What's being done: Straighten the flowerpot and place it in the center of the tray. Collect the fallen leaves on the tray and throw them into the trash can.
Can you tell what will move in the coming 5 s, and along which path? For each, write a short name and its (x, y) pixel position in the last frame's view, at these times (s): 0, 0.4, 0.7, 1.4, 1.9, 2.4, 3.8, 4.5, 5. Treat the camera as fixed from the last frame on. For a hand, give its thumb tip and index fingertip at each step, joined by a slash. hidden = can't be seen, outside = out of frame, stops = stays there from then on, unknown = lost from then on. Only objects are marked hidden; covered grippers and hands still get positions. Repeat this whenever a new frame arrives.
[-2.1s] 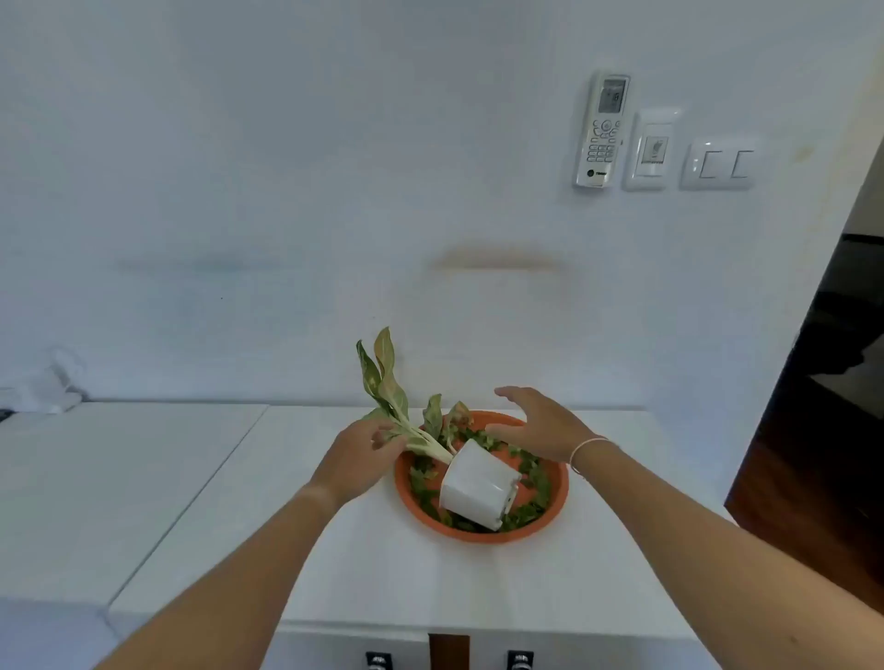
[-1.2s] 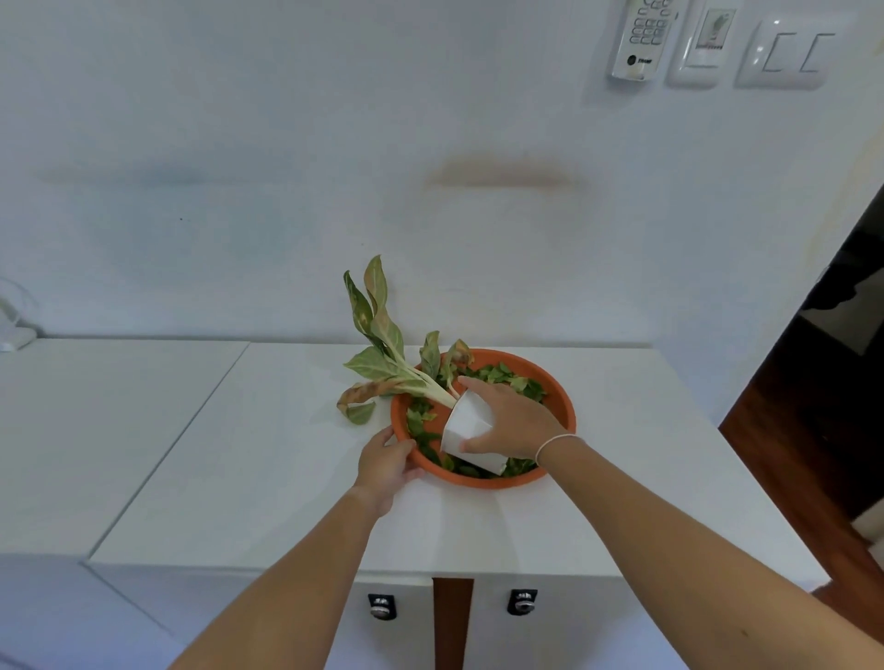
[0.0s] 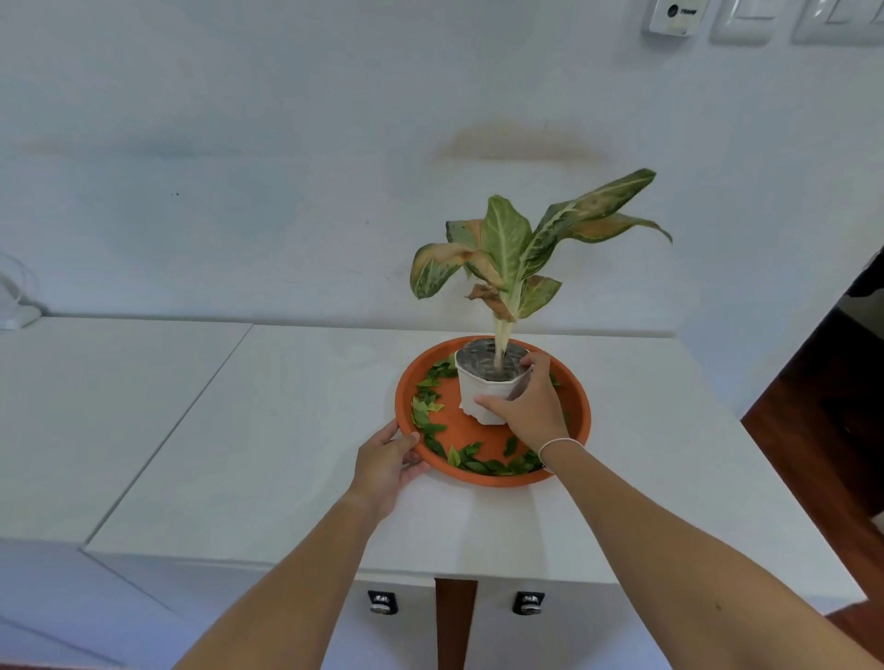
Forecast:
handful of small green leaves: (443, 448) (443, 448) (443, 448) (443, 448) (443, 448) (466, 454) (479, 424) (454, 437) (438, 437)
handful of small green leaves: (524, 461) (524, 461) (524, 461) (524, 461) (524, 461) (536, 460) (551, 437) (571, 444) hidden
left hand: (417, 435)/(413, 414) (418, 435)/(413, 414) (418, 435)/(413, 414) (418, 433)/(403, 415) (456, 441)/(430, 417) (484, 455)/(445, 464) (470, 427)/(473, 416) (441, 418)/(446, 425) (426, 420)/(428, 427)
right hand: (475, 399)/(515, 359) (475, 406)/(514, 363) (479, 410)/(515, 363) (510, 419)/(544, 351) (522, 453)/(542, 404) (508, 453)/(531, 441) (533, 424)/(522, 414) (540, 412)/(540, 422) (513, 422)/(516, 448)

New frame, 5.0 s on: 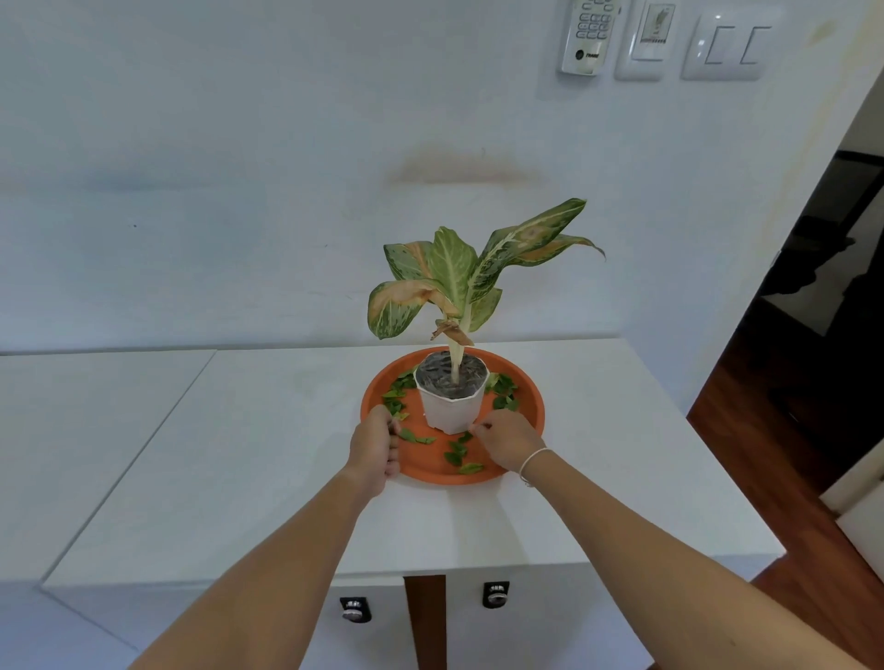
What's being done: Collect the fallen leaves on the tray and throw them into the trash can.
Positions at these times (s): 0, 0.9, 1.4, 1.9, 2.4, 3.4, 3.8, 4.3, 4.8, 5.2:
handful of small green leaves: (396, 438) hidden hidden hidden hidden hidden (443, 441) (570, 464) (765, 593) outside
handful of small green leaves: hidden hidden (496, 427) hidden hidden hidden (540, 437) (687, 487) outside outside
left hand: (389, 426)/(390, 432) (422, 423)/(414, 436) (423, 408)/(422, 429) (403, 409)/(397, 438) (399, 422)/(391, 449) (397, 424)/(389, 455) (444, 437)/(441, 441) (590, 459)/(595, 461) (836, 595)/(846, 605) outside
right hand: (472, 423)/(476, 447) (469, 437)/(471, 443) (484, 403)/(497, 424) (471, 448)/(462, 454) (479, 453)/(478, 453) (453, 448)/(464, 458) (524, 426)/(533, 430) (686, 471)/(691, 474) outside outside

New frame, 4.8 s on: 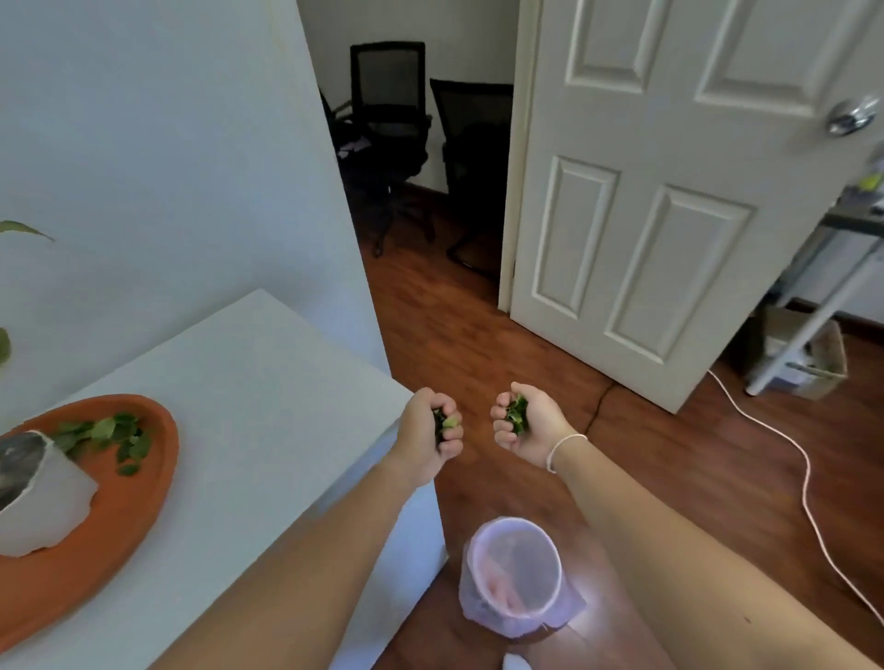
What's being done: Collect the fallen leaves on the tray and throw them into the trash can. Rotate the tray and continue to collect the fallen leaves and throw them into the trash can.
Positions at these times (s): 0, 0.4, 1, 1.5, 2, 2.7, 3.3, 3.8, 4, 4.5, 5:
handful of small green leaves: (442, 426) (493, 511) (508, 566) (508, 566) (508, 566) (508, 566) (508, 566) hidden hidden hidden hidden
handful of small green leaves: (517, 413) (547, 518) (519, 573) (519, 573) (519, 573) (519, 573) (519, 573) hidden hidden hidden hidden
left hand: (443, 411)/(443, 417) (501, 479)/(509, 475) (504, 529)/(504, 537) (512, 515)/(508, 509) (515, 528)/(515, 524) (509, 511)/(517, 515) (462, 353)/(461, 343) (152, 403)/(161, 379) (45, 499)/(63, 465) outside outside
right hand: (508, 388)/(507, 405) (545, 483)/(543, 486) (538, 532)/(535, 545) (542, 524)/(540, 535) (551, 543)/(542, 553) (549, 528)/(540, 537) (488, 347)/(483, 350) (250, 331)/(258, 325) (153, 390)/(166, 379) (104, 464)/(116, 450) (137, 482)/(145, 437)

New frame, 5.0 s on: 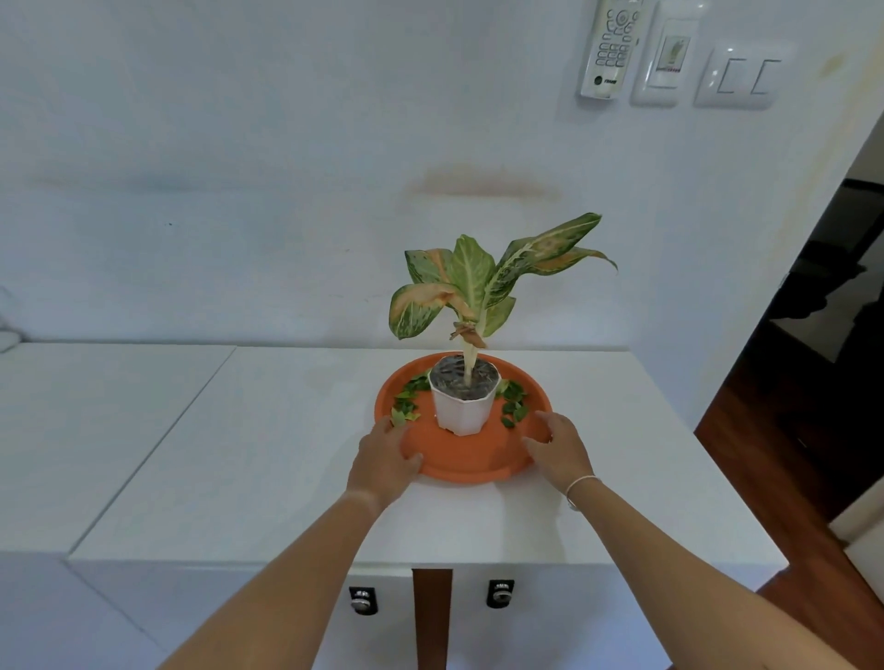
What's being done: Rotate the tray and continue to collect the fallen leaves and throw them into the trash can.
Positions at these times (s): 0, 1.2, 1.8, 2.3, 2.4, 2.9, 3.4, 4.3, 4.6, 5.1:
left hand: (422, 449)/(408, 418) (422, 461)/(397, 438) (413, 455)/(416, 443) (444, 467)/(446, 449) (435, 463)/(437, 448) (396, 460)/(405, 449) (438, 472)/(440, 454) (401, 465)/(406, 453) (408, 466)/(410, 454) (398, 446)/(374, 428)
right hand: (524, 437)/(536, 411) (513, 466)/(529, 443) (546, 455)/(542, 448) (516, 462)/(530, 438) (520, 462)/(528, 437) (547, 457)/(541, 440) (508, 462)/(525, 437) (536, 459)/(531, 442) (523, 450)/(530, 432) (509, 440)/(521, 428)

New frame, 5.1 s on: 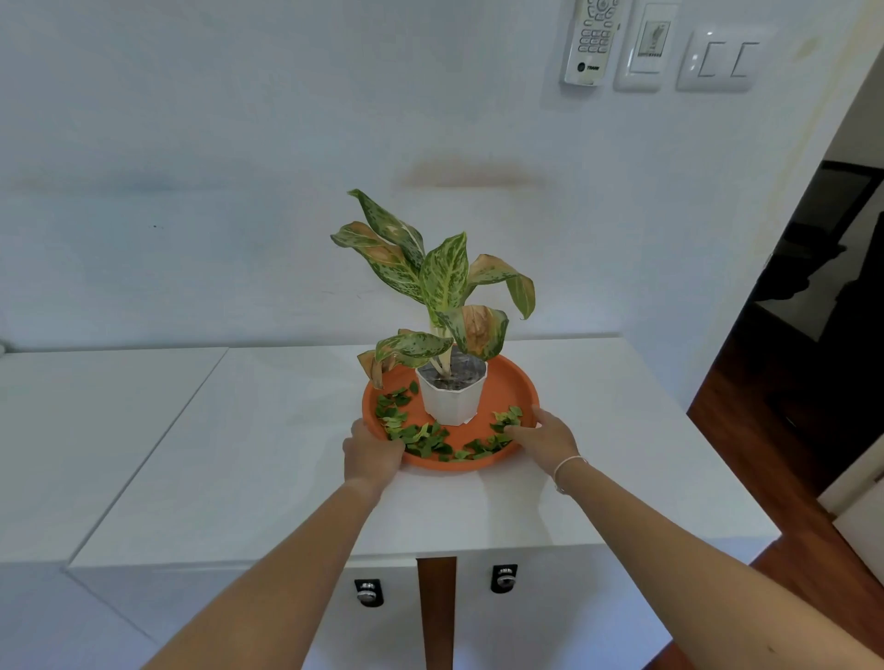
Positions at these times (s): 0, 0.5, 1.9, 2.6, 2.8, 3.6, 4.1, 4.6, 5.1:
handful of small green leaves: (420, 438) (429, 424) (435, 417) (428, 405) (428, 389) (405, 408) stops
handful of small green leaves: (497, 432) (493, 427) (460, 433) (471, 432) (487, 421) (493, 421) (488, 421) (482, 421) (477, 421)
left hand: (397, 439)/(372, 422) (437, 447)/(394, 396) (435, 440)/(440, 424) (407, 424)/(425, 432) (409, 407)/(415, 418) (394, 412)/(403, 412) (429, 440)/(414, 445) (414, 445)/(409, 450) (396, 420)/(411, 418)
right hand: (507, 428)/(518, 416) (466, 450)/(509, 393) (451, 448)/(466, 455) (475, 431)/(470, 436) (474, 420)/(471, 415) (491, 401)/(487, 419) (453, 450)/(458, 438) (458, 443)/(457, 446) (466, 415)/(473, 418)

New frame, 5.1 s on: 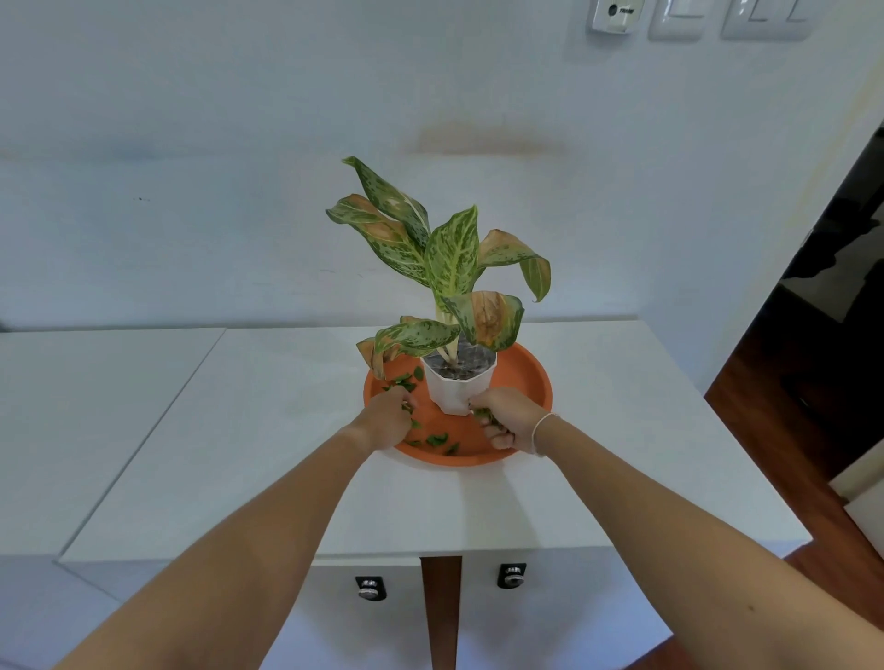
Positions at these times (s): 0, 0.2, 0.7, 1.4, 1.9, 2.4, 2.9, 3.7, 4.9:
handful of small green leaves: (409, 410) hidden hidden hidden hidden (386, 440) (388, 444) (598, 462) outside
handful of small green leaves: (486, 416) (495, 420) hidden hidden hidden (435, 439) (524, 451) (714, 475) outside
left hand: (399, 410)/(415, 407) (400, 401)/(417, 412) (422, 438)/(400, 443) (412, 405)/(421, 401) (389, 405)/(375, 413) (390, 424)/(382, 430) (386, 403)/(388, 432) (599, 452)/(599, 457) outside
right hand: (474, 406)/(482, 410) (482, 405)/(489, 410) (457, 436)/(444, 425) (458, 412)/(456, 419) (447, 409)/(464, 426) (439, 443)/(422, 435) (445, 412)/(449, 414) (711, 451)/(716, 474) outside

